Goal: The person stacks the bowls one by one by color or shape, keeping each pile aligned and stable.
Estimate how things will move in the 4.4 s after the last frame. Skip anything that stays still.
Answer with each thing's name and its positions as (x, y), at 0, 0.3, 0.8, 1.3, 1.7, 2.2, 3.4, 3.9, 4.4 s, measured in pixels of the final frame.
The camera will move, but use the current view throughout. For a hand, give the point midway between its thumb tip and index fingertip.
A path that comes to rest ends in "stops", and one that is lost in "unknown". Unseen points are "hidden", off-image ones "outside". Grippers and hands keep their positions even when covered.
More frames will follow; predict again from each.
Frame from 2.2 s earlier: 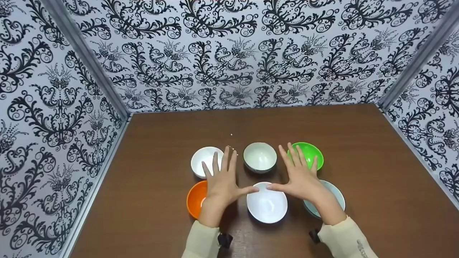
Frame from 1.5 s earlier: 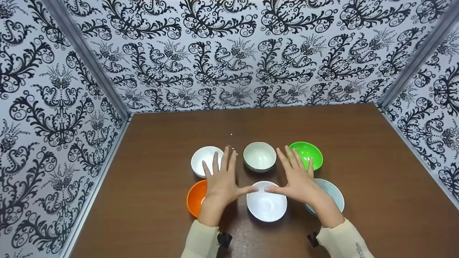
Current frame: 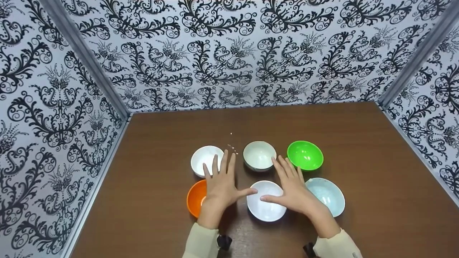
right hand: (268, 179) (267, 183) (266, 190) (265, 194) (265, 197) (266, 199) (270, 202) stops

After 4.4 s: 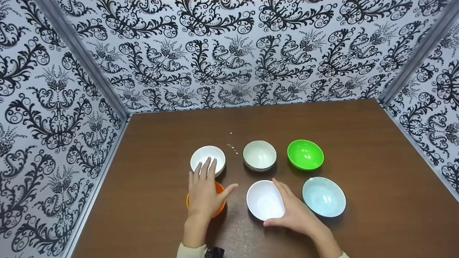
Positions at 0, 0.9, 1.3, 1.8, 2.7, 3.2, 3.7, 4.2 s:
left hand: (228, 174) (208, 185) (201, 187) (193, 190) (191, 198) stops

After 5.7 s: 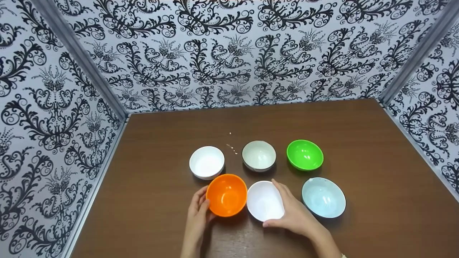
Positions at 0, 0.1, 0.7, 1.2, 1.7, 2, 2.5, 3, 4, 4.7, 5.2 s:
orange bowl: (227, 195) (229, 195) (241, 194) (251, 195) (259, 199) (260, 199) (264, 199) stops
left hand: (210, 195) (213, 194) (224, 191) (234, 192) (242, 194) (243, 194) (247, 195) stops

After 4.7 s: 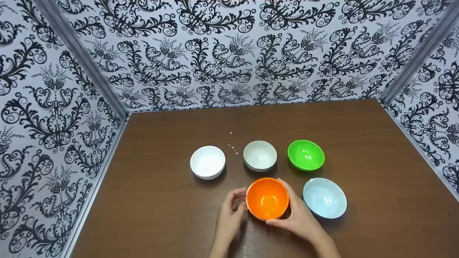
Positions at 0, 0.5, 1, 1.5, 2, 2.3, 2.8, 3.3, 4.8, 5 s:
left hand: (247, 198) (247, 197) (247, 197) (245, 199) (244, 198) (235, 193) (210, 178) (199, 166) (195, 169) (195, 170)

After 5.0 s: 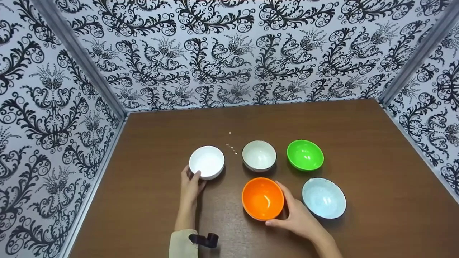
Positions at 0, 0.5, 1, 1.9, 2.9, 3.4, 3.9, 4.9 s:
white ceramic bowl: (207, 163) (207, 163) (208, 164) (208, 161) (217, 158) (228, 161) (244, 170) (262, 189)
left hand: (194, 170) (194, 172) (195, 172) (196, 171) (202, 167) (212, 168) (228, 173) (246, 185)

